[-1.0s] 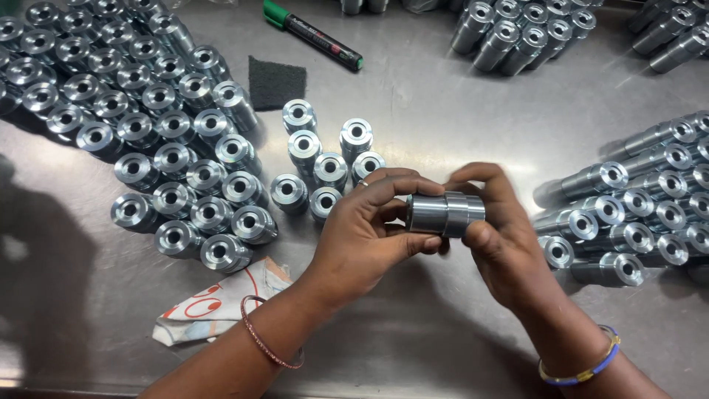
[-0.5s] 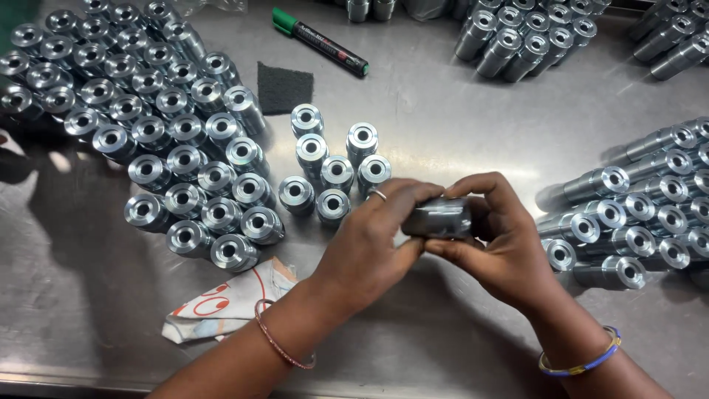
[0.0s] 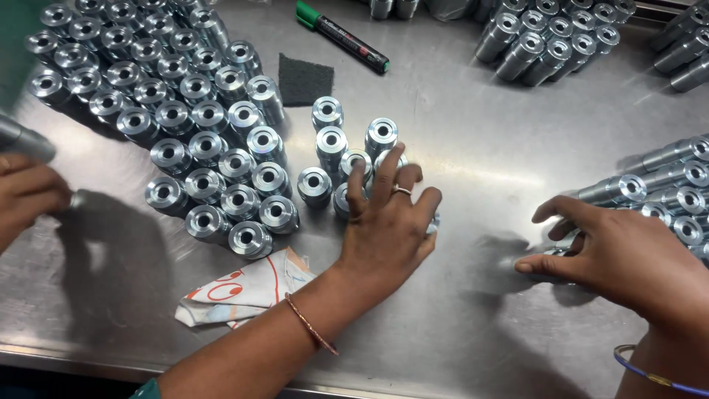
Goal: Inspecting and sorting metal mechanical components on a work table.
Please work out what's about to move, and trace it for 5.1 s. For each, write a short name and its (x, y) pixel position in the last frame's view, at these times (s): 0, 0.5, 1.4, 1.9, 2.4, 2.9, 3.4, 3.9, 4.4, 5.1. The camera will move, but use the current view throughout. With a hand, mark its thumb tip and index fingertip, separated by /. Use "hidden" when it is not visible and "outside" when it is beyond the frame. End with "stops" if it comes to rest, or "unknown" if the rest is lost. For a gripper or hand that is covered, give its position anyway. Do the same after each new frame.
silver metal cylinder: (428, 219) (415, 186) (393, 130) stops
silver metal cylinder: (573, 290) (533, 301) (541, 220) (573, 179) (542, 193) (450, 161) (460, 143) stops
silver metal cylinder: (607, 193) (607, 193) (607, 193) (607, 193) (607, 193) (527, 187) (536, 206) (520, 195) hidden hidden
silver metal cylinder: hidden hidden (627, 213) (627, 213) (627, 213) (627, 213) (627, 213) (627, 213) (587, 211) (534, 208)
silver metal cylinder: (327, 113) (335, 96) (392, 86) stops
silver metal cylinder: (381, 135) (378, 99) (436, 81) stops
silver metal cylinder: (389, 164) (367, 125) (417, 101) stops
silver metal cylinder: (331, 145) (317, 122) (354, 98) stops
silver metal cylinder: (315, 186) (298, 152) (346, 138) stops
left hand: (435, 237)/(436, 203) (377, 168)/(370, 141) (525, 215)/(528, 192) (525, 213)/(528, 170) (511, 222)/(527, 178) (447, 171)/(446, 137) (537, 200)/(546, 180) (516, 214)/(534, 174) (457, 198)/(460, 171) (521, 201)/(518, 166)
right hand: (518, 267)/(553, 226) (480, 270)/(498, 247) (530, 181)/(496, 208) (546, 207)/(548, 180) (516, 220)/(543, 177) (519, 199)/(534, 175) (555, 175)/(509, 205) (533, 221)/(551, 183) (510, 225)/(524, 198) (523, 201)/(514, 195)

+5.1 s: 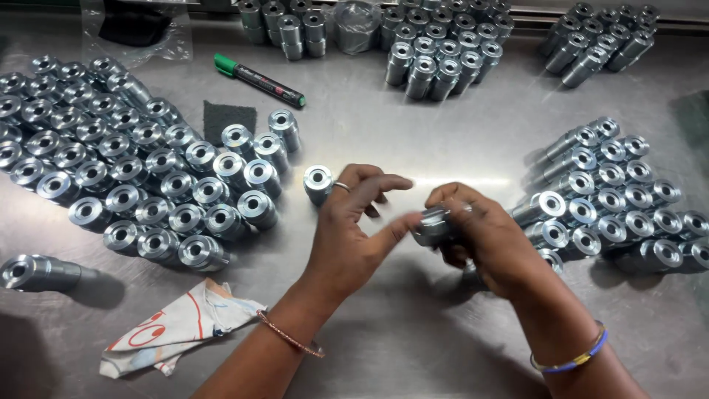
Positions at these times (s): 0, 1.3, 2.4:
silver metal cylinder: (439, 225) (423, 238) (352, 207)
silver metal cylinder: (549, 262) (549, 262) (437, 230)
left hand: (418, 223)/(409, 189) (424, 253)/(427, 214) (434, 254)/(437, 214)
right hand: (427, 220)/(424, 214) (438, 248)/(458, 181) (456, 195)/(432, 237)

